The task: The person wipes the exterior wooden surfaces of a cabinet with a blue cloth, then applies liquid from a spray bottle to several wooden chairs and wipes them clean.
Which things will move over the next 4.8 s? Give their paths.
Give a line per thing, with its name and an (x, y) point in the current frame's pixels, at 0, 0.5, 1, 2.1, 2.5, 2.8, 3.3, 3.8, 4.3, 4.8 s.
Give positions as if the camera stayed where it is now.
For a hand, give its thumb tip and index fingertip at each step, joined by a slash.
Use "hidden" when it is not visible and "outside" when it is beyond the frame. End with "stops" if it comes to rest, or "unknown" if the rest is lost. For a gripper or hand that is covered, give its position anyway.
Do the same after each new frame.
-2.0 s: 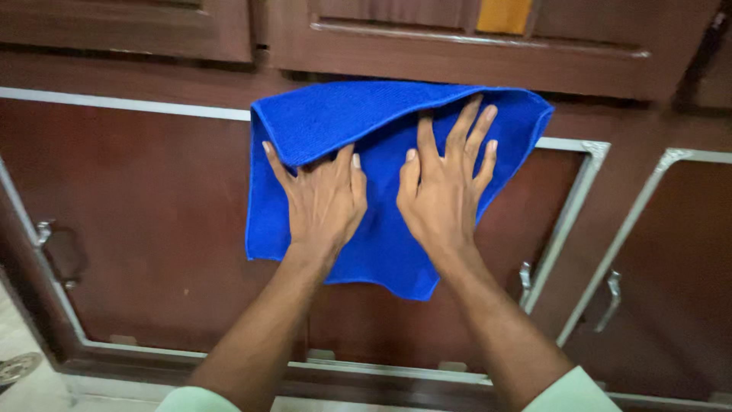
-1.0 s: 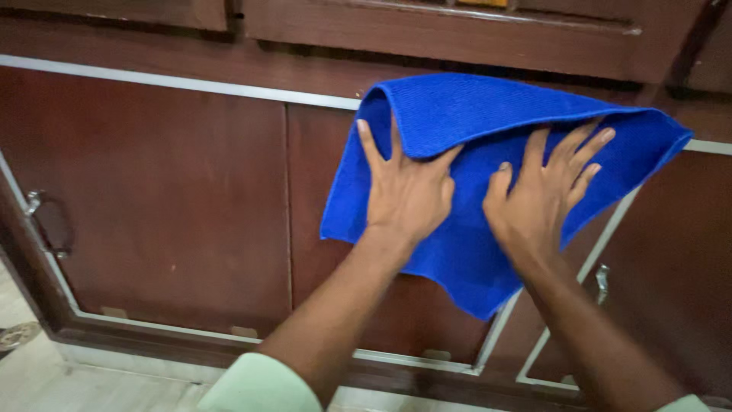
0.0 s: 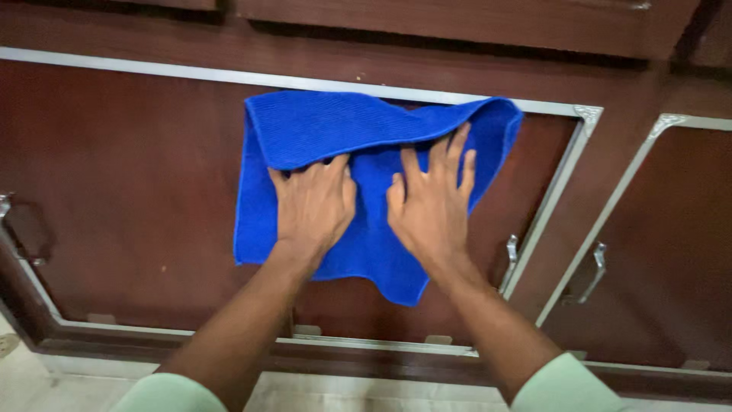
blue cloth: (372, 183) (413, 192) (427, 200) (441, 221) (433, 222) (424, 226) (396, 196) (400, 195) (389, 210) (425, 209)
left hand: (345, 175)/(346, 151) (404, 192)/(408, 163) (411, 207)/(419, 176) (425, 226)/(431, 204) (422, 227)/(429, 202) (413, 229)/(421, 206) (386, 200)/(390, 166) (388, 207)/(390, 171) (379, 223)/(391, 189) (412, 228)/(432, 197)
right hand: (394, 181)/(407, 137) (432, 196)/(442, 149) (450, 209)/(472, 164) (433, 234)/(470, 190) (434, 234)/(471, 196) (429, 236)/(463, 197) (396, 197)/(409, 160) (395, 205)/(404, 170) (391, 223)/(404, 191) (434, 228)/(458, 199)

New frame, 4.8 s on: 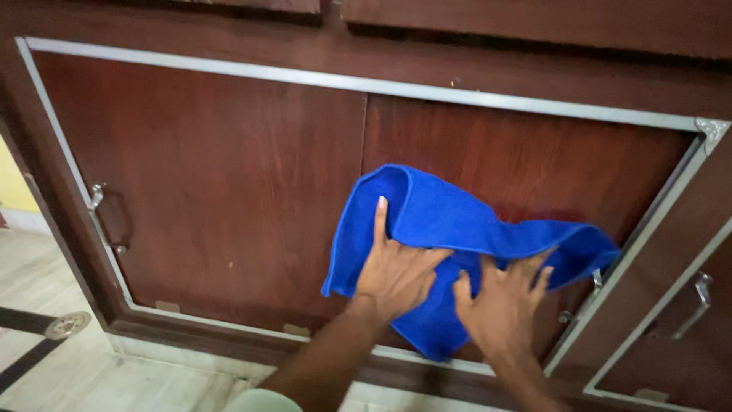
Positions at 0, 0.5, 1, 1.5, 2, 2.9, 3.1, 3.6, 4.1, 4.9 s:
blue cloth: (446, 252) (490, 231) (461, 224) (425, 286) (384, 327) (406, 360) (429, 360) (431, 357) (435, 372) outside
left hand: (431, 276)/(456, 238) (471, 241)/(487, 192) (435, 254)/(440, 203) (396, 326)/(409, 273) (351, 372)/(369, 329) (404, 382)/(414, 345) (424, 385)/(438, 342) (436, 366)/(449, 344) (438, 356)/(444, 353) (374, 397)/(372, 391)
right hand: (458, 276)/(488, 240) (507, 239)/(533, 194) (459, 216)/(471, 174) (424, 297)/(431, 276) (389, 349)/(383, 304) (443, 393)/(423, 338) (465, 399)/(453, 344) (461, 377)/(458, 346) (465, 375)/(466, 367) (399, 397)/(404, 390)

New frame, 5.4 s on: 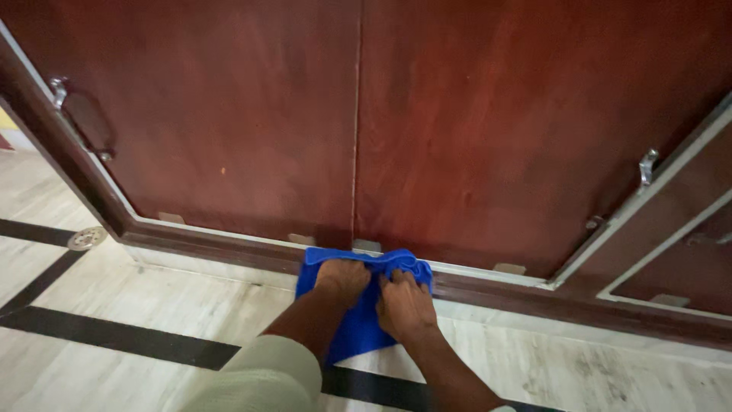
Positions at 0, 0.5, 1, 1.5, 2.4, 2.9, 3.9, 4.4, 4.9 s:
blue cloth: (366, 298) (416, 304) (504, 305) (455, 311) (414, 314) (441, 314) (533, 261) (629, 114) (529, 36)
left hand: (353, 295)/(359, 280) (415, 291)/(416, 285) (499, 297)/(511, 285) (436, 294)/(451, 283) (409, 305)/(413, 291) (431, 306)/(453, 274) (483, 265)/(573, 184) (571, 101)/outside outside
right hand: (383, 301)/(384, 281) (441, 295)/(445, 285) (528, 297)/(530, 281) (471, 295)/(476, 285) (440, 307)/(443, 296) (472, 293)/(476, 293) (584, 249)/(669, 177) (683, 43)/outside outside

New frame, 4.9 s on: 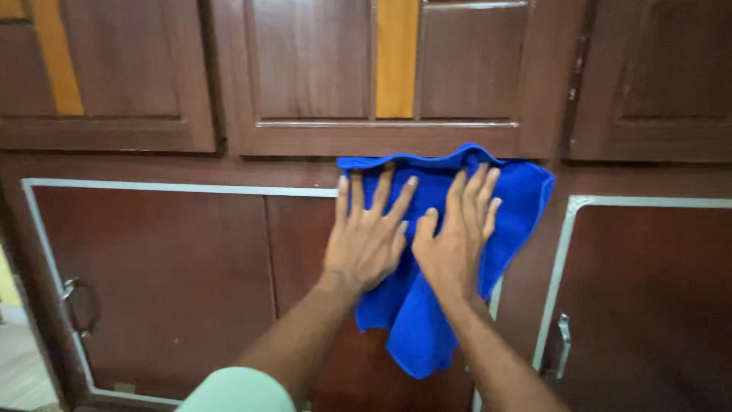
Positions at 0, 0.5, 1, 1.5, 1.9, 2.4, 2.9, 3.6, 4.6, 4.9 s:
blue cloth: (429, 240) (382, 245) (354, 255) (347, 245) (309, 236) (303, 251) (322, 297) (313, 343) (274, 379) (271, 382)
left hand: (406, 228)/(411, 179) (342, 221)/(352, 166) (286, 228)/(285, 174) (324, 195)/(286, 171) (276, 194)/(243, 172) (272, 221)/(245, 189) (280, 279)/(277, 245) (275, 341)/(274, 307) (250, 362)/(239, 364) (254, 358)/(245, 354)
right hand: (432, 212)/(464, 170) (388, 227)/(404, 171) (374, 242)/(369, 190) (360, 238)/(359, 190) (322, 234)/(314, 188) (311, 243)/(300, 202) (331, 285)/(308, 254) (337, 352)/(313, 320) (291, 384)/(285, 352) (293, 387)/(286, 357)

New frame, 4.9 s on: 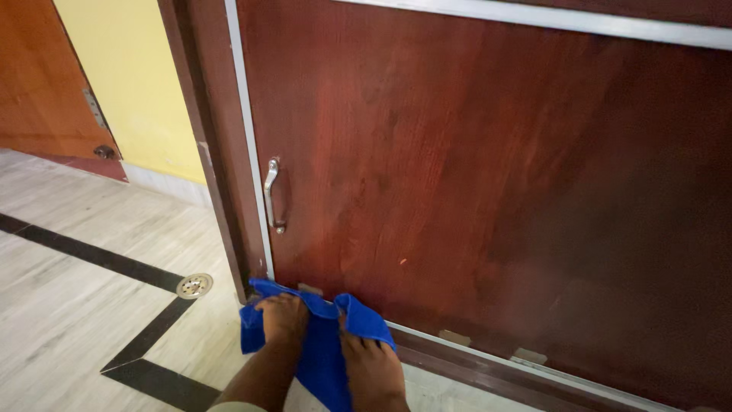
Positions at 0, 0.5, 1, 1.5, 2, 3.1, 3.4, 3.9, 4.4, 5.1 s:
blue cloth: (320, 343) (371, 370) (446, 389) (483, 402) (408, 379) (315, 378) (328, 372) (405, 368) (469, 344) (530, 212)
left hand: (296, 306)/(284, 299) (355, 343)/(346, 334) (441, 383)/(435, 368) (481, 402)/(468, 372) (413, 364)/(399, 351) (314, 332)/(294, 314) (332, 328)/(303, 306) (396, 349)/(371, 311) (468, 366)/(457, 299) (525, 184)/(488, 107)
right hand: (350, 360)/(341, 321) (404, 400)/(394, 363) outside/(470, 387) outside/(514, 391) (421, 389)/(425, 364) (340, 375)/(335, 347) (356, 368)/(355, 334) (424, 385)/(435, 331) (467, 362)/(499, 306) (548, 214)/(612, 112)

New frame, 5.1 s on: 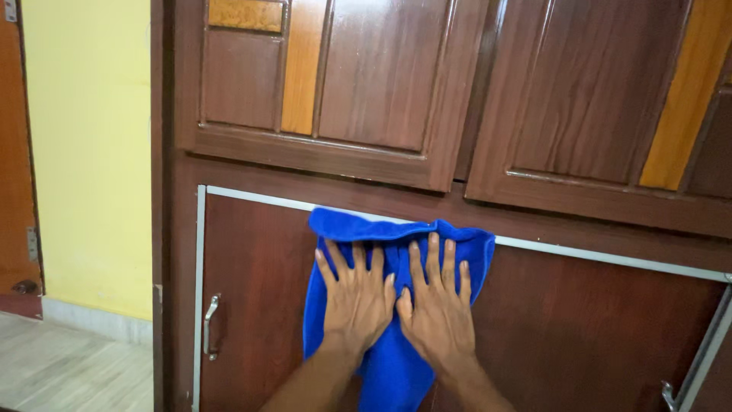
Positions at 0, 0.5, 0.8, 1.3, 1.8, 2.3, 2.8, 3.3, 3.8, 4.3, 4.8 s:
blue cloth: (395, 292) (393, 286) (395, 345) outside outside (367, 405) (331, 330) (337, 299) (336, 297) (338, 352) outside
left hand: (392, 278)/(372, 241) (394, 283)/(382, 241) (392, 360)/(386, 310) outside/(374, 399) outside (351, 409)/(355, 367) (304, 360)/(311, 291) (307, 335)/(330, 261) (303, 331)/(316, 249) (306, 382)/(316, 323) outside/(315, 380)
right hand: (403, 293)/(419, 245) (402, 295)/(413, 244) (406, 362)/(410, 314) outside/(398, 408) outside outside/(379, 374) (341, 360)/(342, 293) (340, 322)/(356, 261) (344, 322)/(351, 256) (355, 378)/(336, 323) outside/(340, 401)

